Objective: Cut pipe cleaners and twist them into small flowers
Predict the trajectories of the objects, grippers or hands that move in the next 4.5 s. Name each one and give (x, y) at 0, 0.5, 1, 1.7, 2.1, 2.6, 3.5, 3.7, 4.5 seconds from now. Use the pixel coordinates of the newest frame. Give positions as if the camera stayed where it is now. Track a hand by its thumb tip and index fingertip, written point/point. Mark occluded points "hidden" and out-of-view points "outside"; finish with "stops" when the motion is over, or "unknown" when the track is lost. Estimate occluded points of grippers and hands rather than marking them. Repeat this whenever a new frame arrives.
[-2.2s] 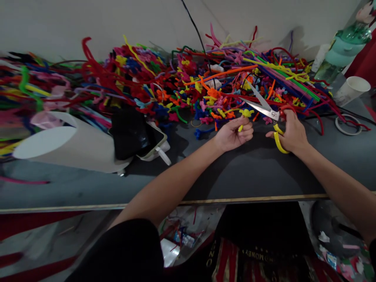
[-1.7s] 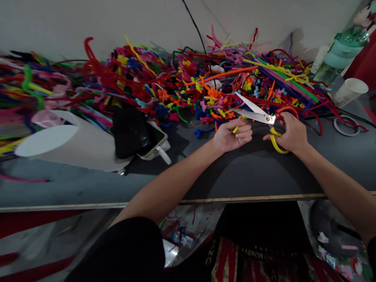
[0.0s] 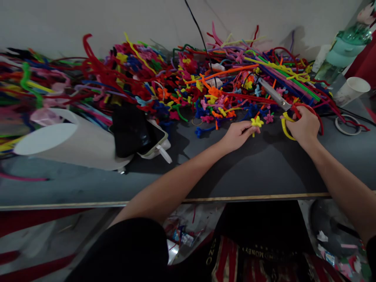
scissors with red and yellow handles: (286, 107) (295, 102) (302, 98) (292, 101) stops
left hand: (258, 128)/(256, 135) (258, 134)/(253, 138) (246, 125)/(249, 115) (252, 130)/(257, 125) (254, 128)/(255, 128) (251, 122)/(251, 122) (246, 121)/(251, 115) (249, 123)/(251, 115) (248, 128)/(256, 121)
right hand: (283, 115)/(291, 114) (294, 113)/(300, 108) (300, 111)/(307, 104) (296, 112)/(302, 100) (301, 113)/(299, 108) (301, 109)/(298, 109) (297, 109)/(294, 108) (294, 110)/(292, 107) unknown

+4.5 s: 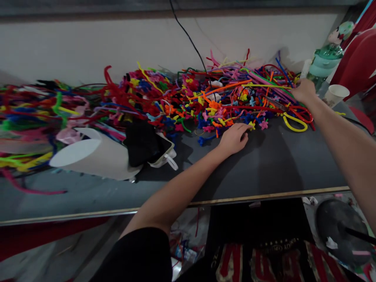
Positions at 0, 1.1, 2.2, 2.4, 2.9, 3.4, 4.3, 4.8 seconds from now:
blue pipe cleaner: hidden (272, 119) hidden hidden (318, 126) stops
long yellow pipe cleaner: (269, 86) (269, 86) (269, 86) (264, 85) (277, 44) (281, 100) stops
pink pipe cleaner: hidden hidden hidden (272, 89) (272, 23) (266, 124) (281, 130) (281, 125)
left hand: (245, 134)/(252, 127) (251, 131)/(254, 128) (255, 140)/(260, 137) (255, 140)/(260, 138) (255, 141)/(260, 139) (251, 132)/(250, 117) (252, 130)/(250, 138) (251, 129)/(252, 131)

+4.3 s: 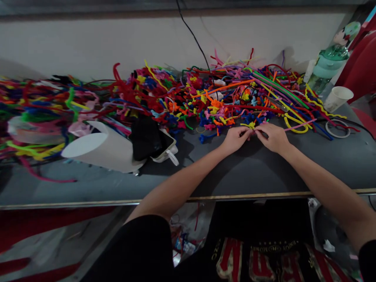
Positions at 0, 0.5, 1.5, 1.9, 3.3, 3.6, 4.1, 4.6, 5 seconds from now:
pink pipe cleaner: (281, 131) (281, 126) (287, 137) (285, 137) (273, 138) (285, 142) (286, 143) (286, 142) (283, 139)
left hand: (252, 130)/(250, 137) (251, 129)/(253, 131) (254, 133)/(254, 130) (255, 135)/(256, 132) (253, 137)/(257, 135) (254, 132)/(256, 129) (253, 132)/(256, 131) (250, 132)/(258, 130) (251, 139)/(255, 137)
right hand: (257, 132)/(253, 132) (259, 133)/(256, 132) (258, 128)/(255, 129) (256, 132)/(252, 133) (257, 140)/(258, 142) (254, 134)/(254, 134) (253, 134)/(255, 139) (254, 134)/(254, 138) (255, 141)/(254, 145)

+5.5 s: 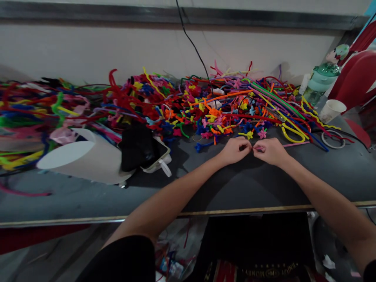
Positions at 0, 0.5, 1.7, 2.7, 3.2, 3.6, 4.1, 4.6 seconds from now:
left hand: (250, 147)/(249, 152) (251, 145)/(253, 144) (250, 139)/(249, 146) (252, 139)/(250, 142) (253, 139)/(251, 142) (253, 139)/(251, 143) (254, 139)/(251, 143) (250, 135)/(249, 139)
right hand: (254, 151)/(253, 152) (252, 147)/(252, 149) (252, 143)/(252, 147) (253, 142)/(252, 146) (253, 143)/(252, 147) (253, 143)/(252, 147) (254, 143)/(252, 146) (255, 139)/(252, 141)

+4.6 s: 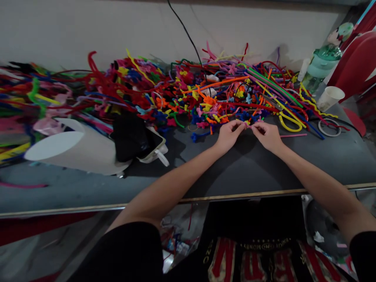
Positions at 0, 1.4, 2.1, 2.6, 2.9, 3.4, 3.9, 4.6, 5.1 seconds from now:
pink pipe cleaner: (279, 136) (257, 124) (249, 128) (251, 128) (248, 130) (251, 139) (251, 145) (250, 135) (248, 136)
left hand: (246, 124)/(246, 127) (251, 129)/(249, 132) (249, 127)/(247, 132) (248, 126)/(246, 131) (245, 125)/(246, 128) (249, 138)/(253, 134) (247, 139)/(250, 141) (247, 132)/(244, 134) (249, 132)/(247, 139)
right hand: (252, 127)/(249, 129) (255, 122)/(253, 124) (249, 128)/(245, 128) (249, 130)/(246, 129) (247, 132)/(246, 132) (251, 140)/(251, 142) (250, 146)/(252, 146) (252, 136)/(251, 137) (250, 137)/(250, 138)

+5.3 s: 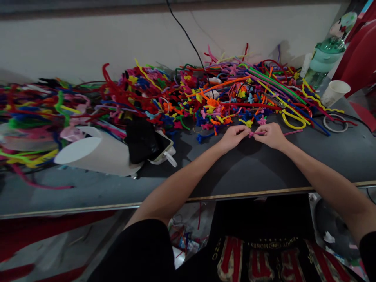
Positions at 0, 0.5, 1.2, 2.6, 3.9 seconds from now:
pink pipe cleaner: (253, 134) (253, 131) (255, 128) (253, 128) (253, 125)
right hand: (255, 135)/(255, 137) (253, 133)/(251, 135) (255, 128)/(253, 123) (253, 131)/(250, 132) (251, 127)/(254, 134)

